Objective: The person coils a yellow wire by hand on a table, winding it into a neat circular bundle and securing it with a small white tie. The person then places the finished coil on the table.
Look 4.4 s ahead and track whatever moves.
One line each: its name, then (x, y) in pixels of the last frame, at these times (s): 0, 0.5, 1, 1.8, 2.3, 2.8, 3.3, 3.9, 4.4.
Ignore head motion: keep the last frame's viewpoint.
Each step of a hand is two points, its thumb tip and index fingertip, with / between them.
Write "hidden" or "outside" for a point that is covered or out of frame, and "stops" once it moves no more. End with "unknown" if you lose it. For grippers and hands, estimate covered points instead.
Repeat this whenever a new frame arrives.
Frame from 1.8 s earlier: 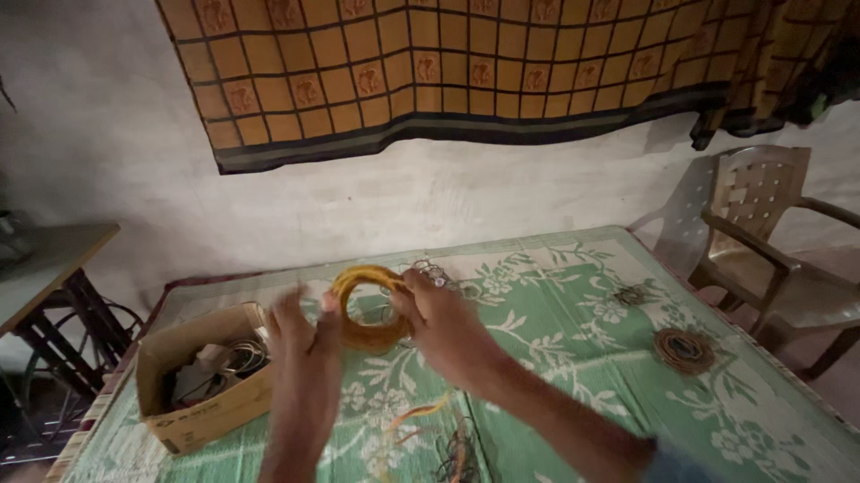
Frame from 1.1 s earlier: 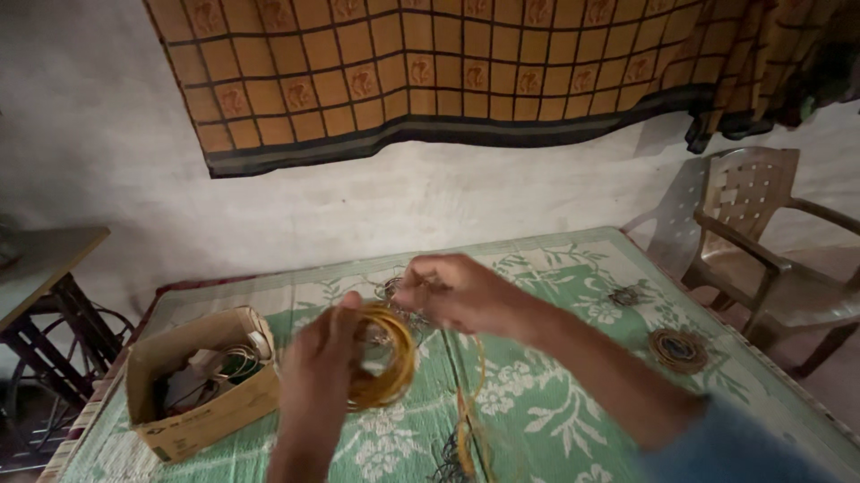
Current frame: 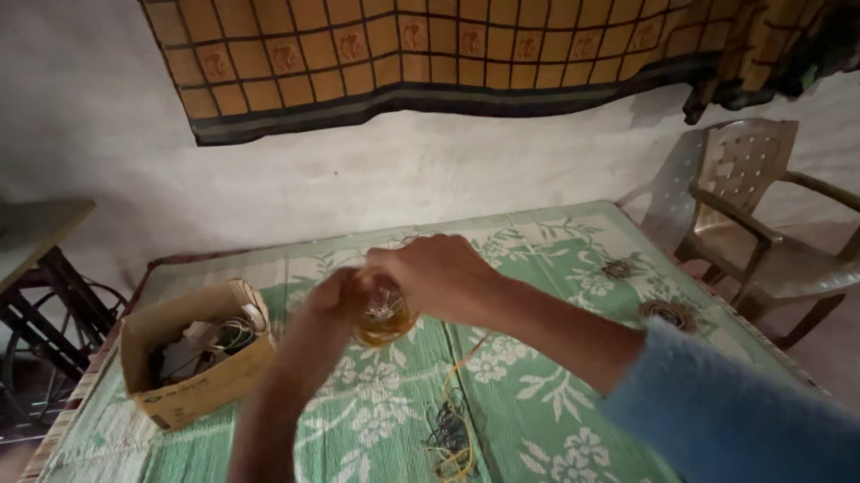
yellow wire coil: (384, 311) (356, 297) (336, 287) (358, 317) (299, 304) (310, 287) (370, 311) (360, 278) (314, 265)
left hand: (360, 282)/(379, 286) (303, 258)/(339, 287) (270, 285)/(307, 294) (345, 300)/(351, 294) (266, 309)/(282, 303) (261, 289)/(305, 298) (356, 276)/(364, 287) (325, 240)/(353, 258) (269, 246)/(302, 255)
right hand: (411, 289)/(389, 285) (379, 243)/(375, 248) (347, 277)/(371, 286) (372, 300)/(373, 274) (325, 253)/(324, 259) (347, 283)/(354, 269) (397, 273)/(374, 251) (389, 227)/(398, 245) (336, 252)/(339, 291)

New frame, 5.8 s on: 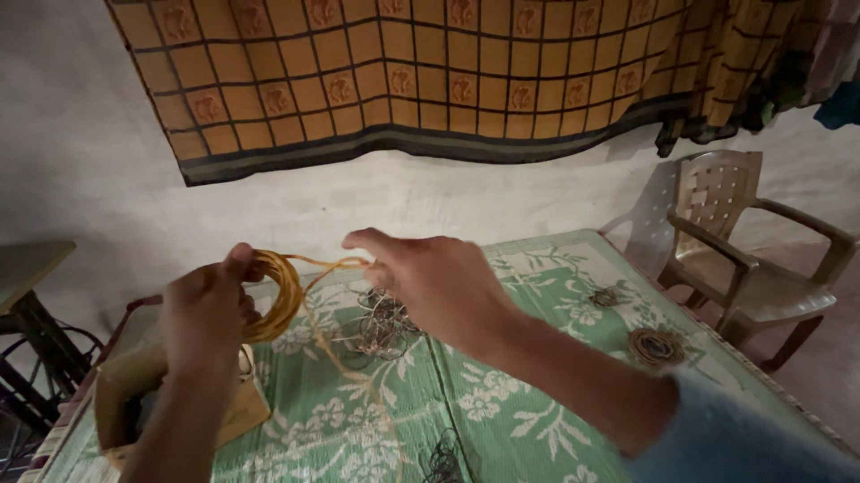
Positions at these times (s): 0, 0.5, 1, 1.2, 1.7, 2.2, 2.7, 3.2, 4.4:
yellow wire coil: (263, 297) (269, 291) (293, 282) (249, 293) (183, 278) (326, 299) (294, 288) (336, 295) (328, 326)
left hand: (244, 247)/(260, 278) (249, 247)/(255, 275) (276, 234)/(280, 256) (241, 245)/(236, 269) (168, 228)/(167, 262) (330, 270)/(339, 259) (240, 280)/(280, 282) (293, 309)/(340, 305) (278, 309)/(312, 324)
right hand: (368, 277)/(352, 246) (393, 246)/(402, 268) (367, 264)/(357, 272) (400, 257)/(389, 252) (487, 215)/(473, 224) (371, 292)/(362, 300) (328, 300)/(334, 290) (355, 288)/(362, 282) (366, 296)/(360, 328)

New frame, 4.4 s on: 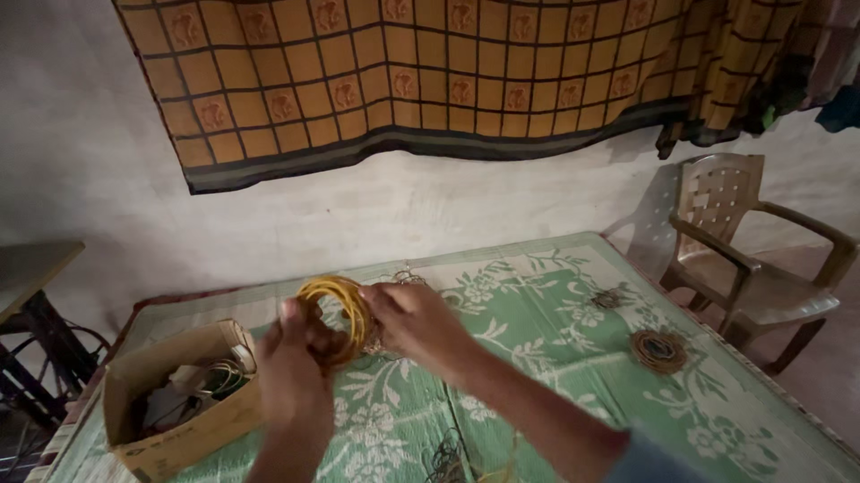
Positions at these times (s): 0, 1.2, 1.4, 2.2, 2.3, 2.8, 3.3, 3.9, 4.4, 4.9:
yellow wire coil: (332, 321) (382, 332) (361, 346) (299, 307) (302, 300) (331, 279) (350, 327) (330, 311) (305, 307) (374, 288)
left hand: (282, 302)/(316, 318) (369, 283)/(385, 309) (335, 297)/(349, 320) (248, 326)/(278, 312) (268, 341)/(298, 321) (287, 316)/(315, 292) (343, 298)/(352, 317) (287, 285)/(322, 300) (253, 313)/(283, 315) (296, 286)/(289, 275)
right hand: (371, 290)/(363, 322) (384, 288)/(376, 301) (374, 315)/(387, 337) (328, 316)/(333, 316) (328, 313)/(341, 311) (357, 285)/(360, 296) (365, 295)/(354, 298) (351, 246)/(343, 256) (333, 279)/(344, 307) (380, 273)/(397, 264)

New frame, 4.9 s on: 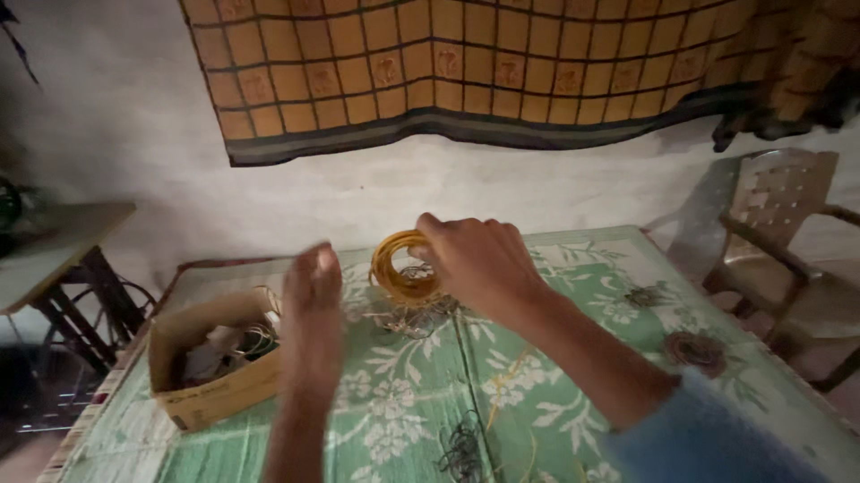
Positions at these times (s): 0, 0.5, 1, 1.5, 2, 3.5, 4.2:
yellow wire coil: (410, 267) (399, 297) (374, 256) (364, 258) (416, 269) (383, 245) (416, 302)
left hand: (335, 260)/(328, 250) (391, 253)/(395, 279) (327, 219)/(355, 251) (313, 256)/(353, 266) (403, 305)/(399, 305) (337, 216)/(366, 241) (418, 270)/(415, 298)
right hand: (417, 252)/(433, 245) (410, 270)/(399, 262) (413, 221)/(399, 235) (394, 226)/(407, 283) (432, 260)/(443, 253) (393, 225)/(397, 247) (427, 274)/(427, 267)

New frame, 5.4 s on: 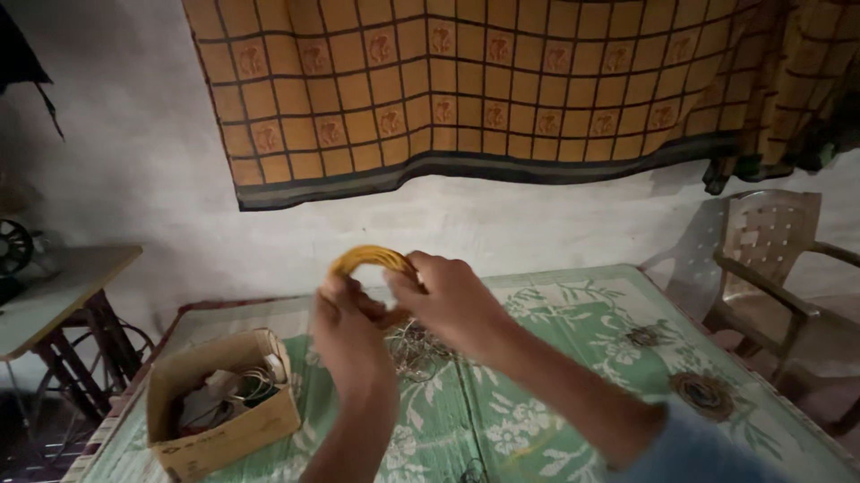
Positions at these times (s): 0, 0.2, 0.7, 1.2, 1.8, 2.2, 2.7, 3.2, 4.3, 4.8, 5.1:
yellow wire coil: (372, 284) (414, 295) (416, 323) (366, 280) (377, 284) (392, 333) (383, 342) (359, 311) (364, 330) (390, 397) (394, 390)
left hand: (329, 278)/(360, 288) (356, 283)/(352, 292) (419, 265)/(429, 303) (313, 236)/(342, 268) (319, 270)/(353, 295) (393, 281)/(400, 294) (388, 301)/(392, 318) (319, 275)/(337, 298) (347, 313)/(293, 339) (363, 331)/(377, 392) (390, 343)/(380, 350)
right hand: (388, 275)/(403, 294) (418, 278)/(436, 273) (424, 285)/(421, 279) (409, 253)/(390, 273) (396, 263)/(391, 290) (429, 315)/(397, 310) (418, 320)/(408, 292) (432, 264)/(424, 281) (392, 314)/(393, 300) (407, 341)/(384, 332) (411, 338)/(394, 329)

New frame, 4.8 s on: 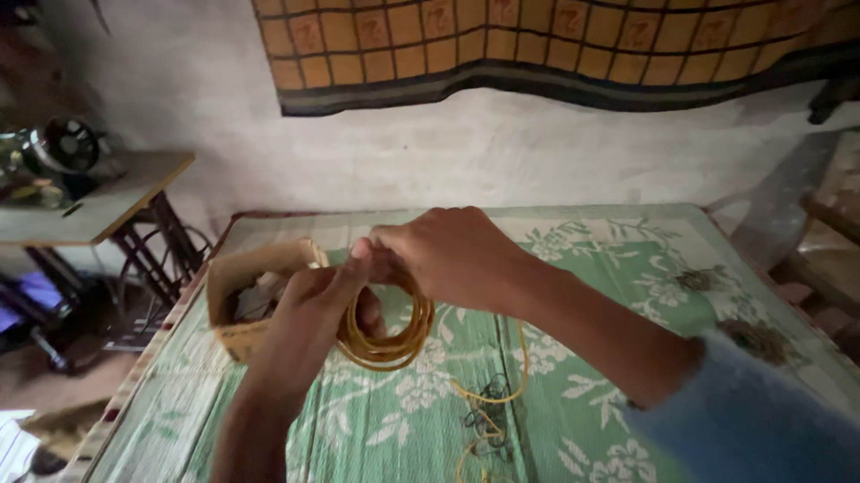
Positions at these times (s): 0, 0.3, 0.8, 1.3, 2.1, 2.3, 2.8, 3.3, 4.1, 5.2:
yellow wire coil: (384, 321) (391, 315) (369, 302) (386, 292) (383, 316) (396, 313) (421, 215) (490, 204) (478, 225) (455, 173)
left hand: (359, 252)/(373, 315) (390, 268)/(383, 276) (329, 250)/(357, 293) (301, 275)/(349, 301) (337, 222)/(396, 269) (382, 237)/(387, 295) (372, 141)/(395, 193) (435, 153)/(459, 193) (506, 178)/(485, 224) (404, 162)/(437, 174)
right hand: (407, 268)/(385, 256) (411, 265)/(396, 255) (432, 240)/(407, 251) (416, 263)/(419, 303) (421, 278)/(407, 281) (411, 268)/(398, 276) (469, 169)/(450, 200) (524, 165)/(521, 218) (507, 192)/(492, 184) (484, 156)/(497, 173)

